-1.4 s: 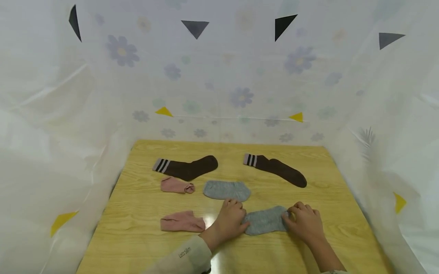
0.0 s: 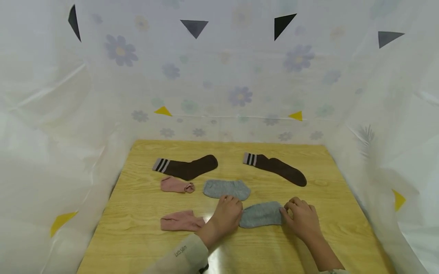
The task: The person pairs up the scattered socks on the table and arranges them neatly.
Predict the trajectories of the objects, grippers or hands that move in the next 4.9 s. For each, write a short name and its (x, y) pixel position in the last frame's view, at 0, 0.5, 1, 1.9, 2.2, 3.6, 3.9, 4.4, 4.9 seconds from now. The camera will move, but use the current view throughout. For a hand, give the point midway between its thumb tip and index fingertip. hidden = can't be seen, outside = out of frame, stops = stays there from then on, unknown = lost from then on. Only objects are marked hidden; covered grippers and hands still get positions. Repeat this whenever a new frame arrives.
grey ankle sock: (261, 215) (255, 211) (247, 204) (233, 193) (229, 190) (226, 191) stops
left hand: (243, 211) (237, 206) (229, 200) (217, 186) (213, 184) (211, 183) (211, 184) stops
right hand: (285, 213) (279, 208) (271, 203) (257, 194) (252, 192) (246, 192) (246, 192) (246, 192) (230, 189)

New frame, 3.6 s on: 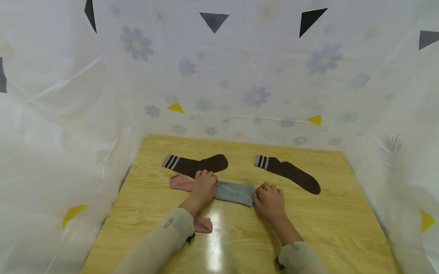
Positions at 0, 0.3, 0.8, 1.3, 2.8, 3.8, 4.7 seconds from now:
pink ankle sock: (202, 225) (202, 225) (202, 225) (202, 225) (195, 227) (197, 226) (212, 223)
left hand: (220, 184) (219, 185) (220, 186) (217, 187) (185, 213) (185, 216) (196, 209)
right hand: (256, 196) (255, 196) (255, 196) (239, 193) (210, 227) (210, 228) (222, 223)

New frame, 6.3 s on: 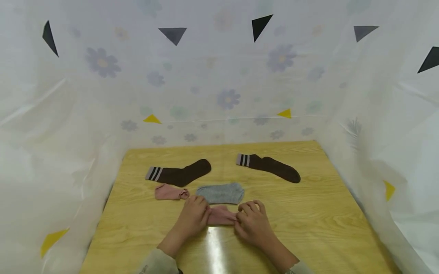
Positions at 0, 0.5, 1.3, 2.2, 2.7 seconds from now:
left hand: (212, 210) (217, 212) (216, 214) (212, 211) (200, 207)
right hand: (240, 221) (242, 223) (241, 223) (239, 219) (230, 213)

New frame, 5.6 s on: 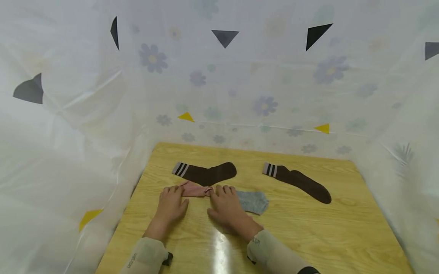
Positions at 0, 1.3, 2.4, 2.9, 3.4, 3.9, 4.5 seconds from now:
pink ankle sock: (195, 190) (197, 189) (206, 187) (209, 187) (215, 188) (221, 189) (229, 194)
left hand: (188, 195) (191, 194) (200, 192) (203, 192) (208, 194) (214, 196) (220, 199)
right hand: (210, 200) (211, 200) (222, 197) (226, 196) (232, 198) (239, 198) (247, 202)

